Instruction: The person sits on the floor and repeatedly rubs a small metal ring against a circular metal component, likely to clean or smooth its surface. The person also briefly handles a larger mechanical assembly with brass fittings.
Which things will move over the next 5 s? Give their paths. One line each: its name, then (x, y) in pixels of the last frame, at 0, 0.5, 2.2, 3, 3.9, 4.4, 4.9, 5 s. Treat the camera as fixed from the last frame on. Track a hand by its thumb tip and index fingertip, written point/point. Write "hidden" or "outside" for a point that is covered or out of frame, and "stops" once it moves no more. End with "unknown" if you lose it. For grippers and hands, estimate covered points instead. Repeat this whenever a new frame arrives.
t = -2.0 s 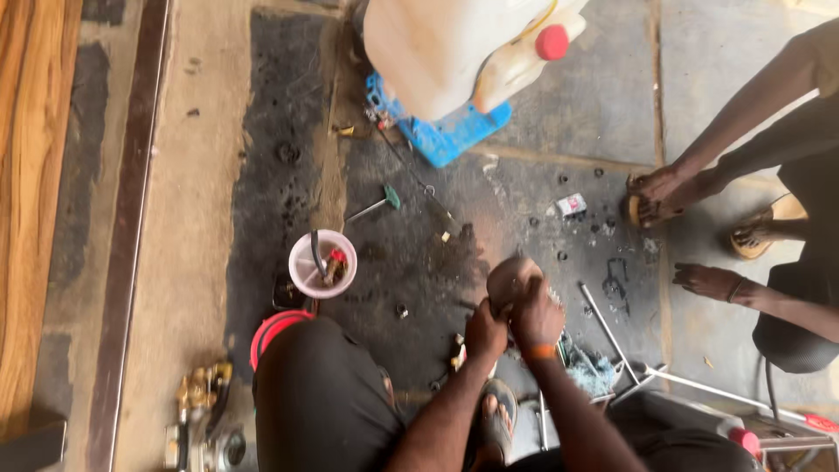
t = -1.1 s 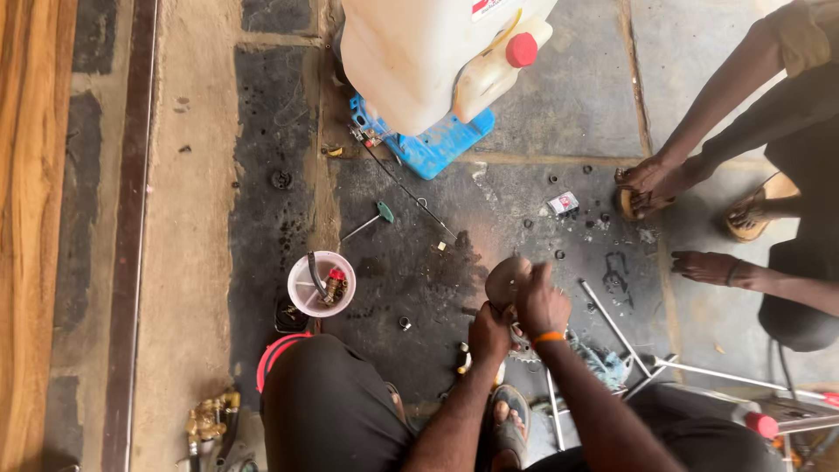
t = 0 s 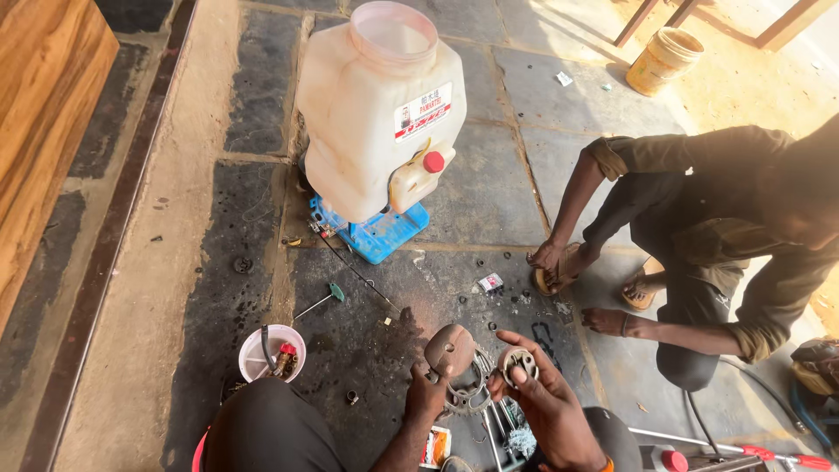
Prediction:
small metal ring: (518, 366) (549, 443) hidden (482, 348) (517, 391) (492, 444) outside outside
brown abrasive disc: (450, 351) (471, 369) stops
pump assembly with brass fittings: outside outside outside outside outside (246, 444) (356, 425) (351, 423)
left hand: (451, 370)/(414, 362) (516, 395)/(514, 395) outside outside outside (207, 432)/(225, 444) (351, 418)/(346, 436) (348, 422)/(336, 429)
right hand: (516, 366)/(500, 336) (569, 459)/(563, 385) (535, 382)/(535, 356) (467, 354)/(461, 322) (547, 393)/(521, 379) (511, 470)/(496, 414) outside outside

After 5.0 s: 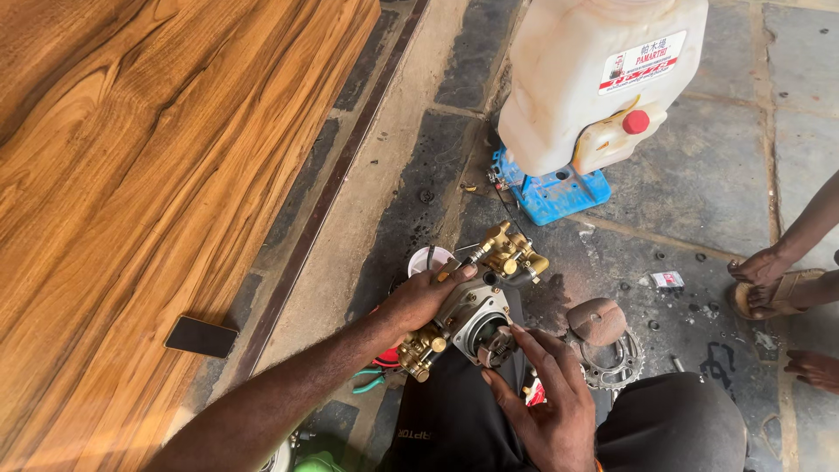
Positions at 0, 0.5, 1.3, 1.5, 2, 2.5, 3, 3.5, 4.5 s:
small metal ring: (496, 347) (490, 351) (492, 357) (494, 356) (494, 358) (497, 357) (497, 355) (497, 355) (678, 348)
pump assembly with brass fittings: (472, 311) (468, 319) (475, 320) (477, 320) (477, 321) (480, 320) (479, 318) (479, 318) (387, 306)
left hand: (468, 273)/(460, 295) (469, 279)/(461, 300) (473, 283)/(453, 299) (471, 285)/(453, 299) (475, 285)/(454, 299) (476, 285)/(452, 298) (475, 284)/(451, 296) (476, 284)/(454, 302) (357, 279)/(380, 300)
right hand: (488, 380)/(519, 330) (475, 382)/(507, 332) (478, 387)/(510, 341) (481, 386)/(512, 341) (479, 390)/(512, 344) (482, 387)/(515, 344) (481, 386)/(515, 345) (483, 385)/(516, 345) (682, 356)/(670, 349)

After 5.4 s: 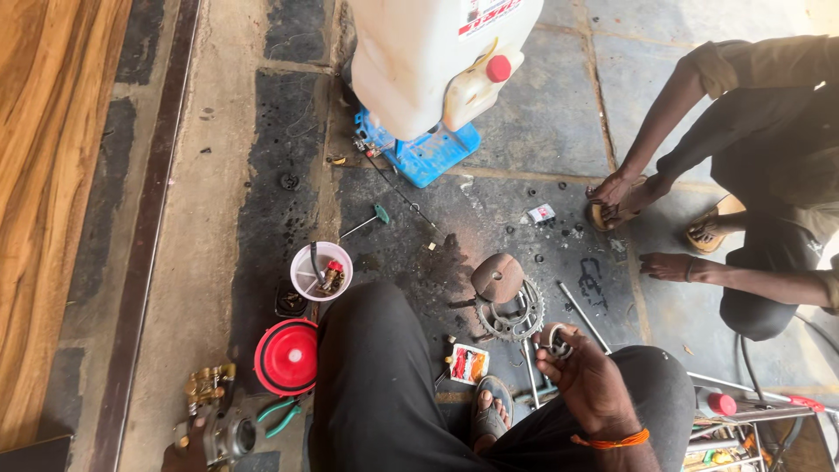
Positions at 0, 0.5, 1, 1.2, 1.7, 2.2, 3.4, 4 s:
small metal ring: (557, 342) (670, 311) (666, 302) (672, 303) (670, 306) (642, 312) hidden hidden
brown abrasive disc: (497, 278) (497, 278) (508, 267) (494, 225) (498, 253) (511, 280) (501, 280) (508, 272)
left hand: (207, 401)/(192, 440) (355, 260)/(348, 228) (491, 264)/(487, 267) (483, 228)/(480, 229) (490, 266)/(493, 258) (501, 288)/(496, 290) (507, 287)/(482, 286) (511, 283)/(485, 280)
right hand: (568, 331)/(550, 328) (691, 307)/(664, 302) (679, 295)/(662, 292) (687, 296)/(667, 294) (685, 299)/(665, 296) (659, 303)/(640, 300) (512, 278)/(519, 271) (515, 297)/(520, 289)

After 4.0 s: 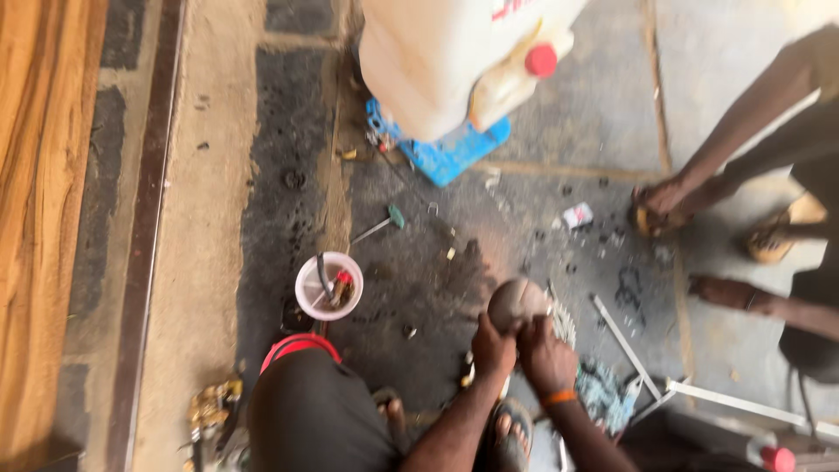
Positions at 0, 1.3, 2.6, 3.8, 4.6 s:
brown abrasive disc: (516, 304) (508, 330) (517, 308) (525, 331) (516, 294)
left hand: (520, 318)/(490, 308) (512, 339)/(487, 325) (517, 327)/(494, 317) (520, 341)/(508, 340) (521, 329)/(514, 327)
right hand: (522, 329)/(527, 320) (521, 317)/(533, 294) (536, 309)/(551, 300) (532, 301)/(542, 289) (532, 299)/(541, 289)

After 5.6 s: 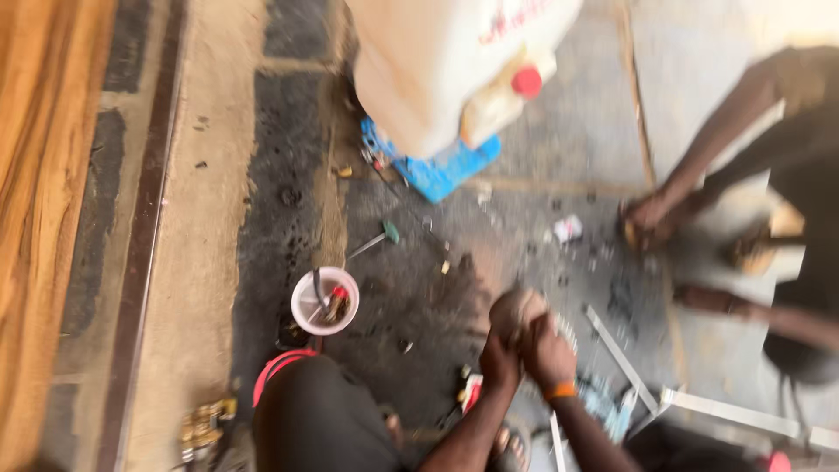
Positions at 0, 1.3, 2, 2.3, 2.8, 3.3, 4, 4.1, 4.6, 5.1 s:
left hand: (516, 314)/(507, 310) (513, 319)/(506, 317) (514, 333)/(506, 334) (517, 326)/(509, 327) (519, 326)/(507, 323) (519, 328)/(507, 327) (520, 322)/(507, 312) (518, 326)/(509, 319) (520, 315)/(506, 312) (521, 322)/(513, 327)
right hand: (529, 270)/(550, 259) (533, 294)/(543, 285) (528, 301)/(541, 292) (528, 289)/(540, 283) (529, 304)/(539, 292) (535, 315)/(548, 300) (533, 290)/(560, 278) (528, 306)/(563, 287) (531, 299)/(560, 277) (539, 290)/(552, 283)

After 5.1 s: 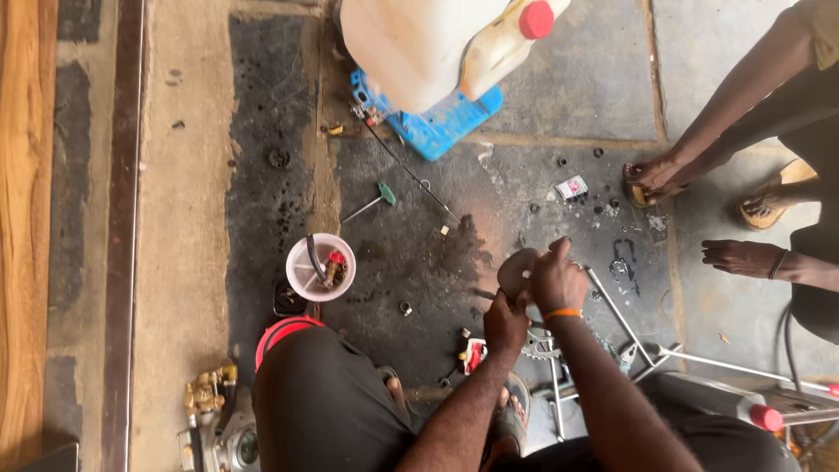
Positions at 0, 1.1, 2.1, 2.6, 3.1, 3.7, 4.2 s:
small metal ring: hidden (627, 333) (596, 320) hidden hidden hidden hidden
left hand: (526, 297)/(517, 301) (520, 287)/(506, 285) (509, 281)/(494, 288) (517, 293)/(498, 295) (518, 287)/(514, 290) (520, 278)/(511, 277) (525, 284)/(523, 301)
right hand: (544, 265)/(558, 258) (644, 336)/(613, 309) (597, 317)/(585, 303) (527, 284)/(542, 274) (527, 278)/(543, 269) (526, 268)/(545, 256) (531, 260)/(550, 249)

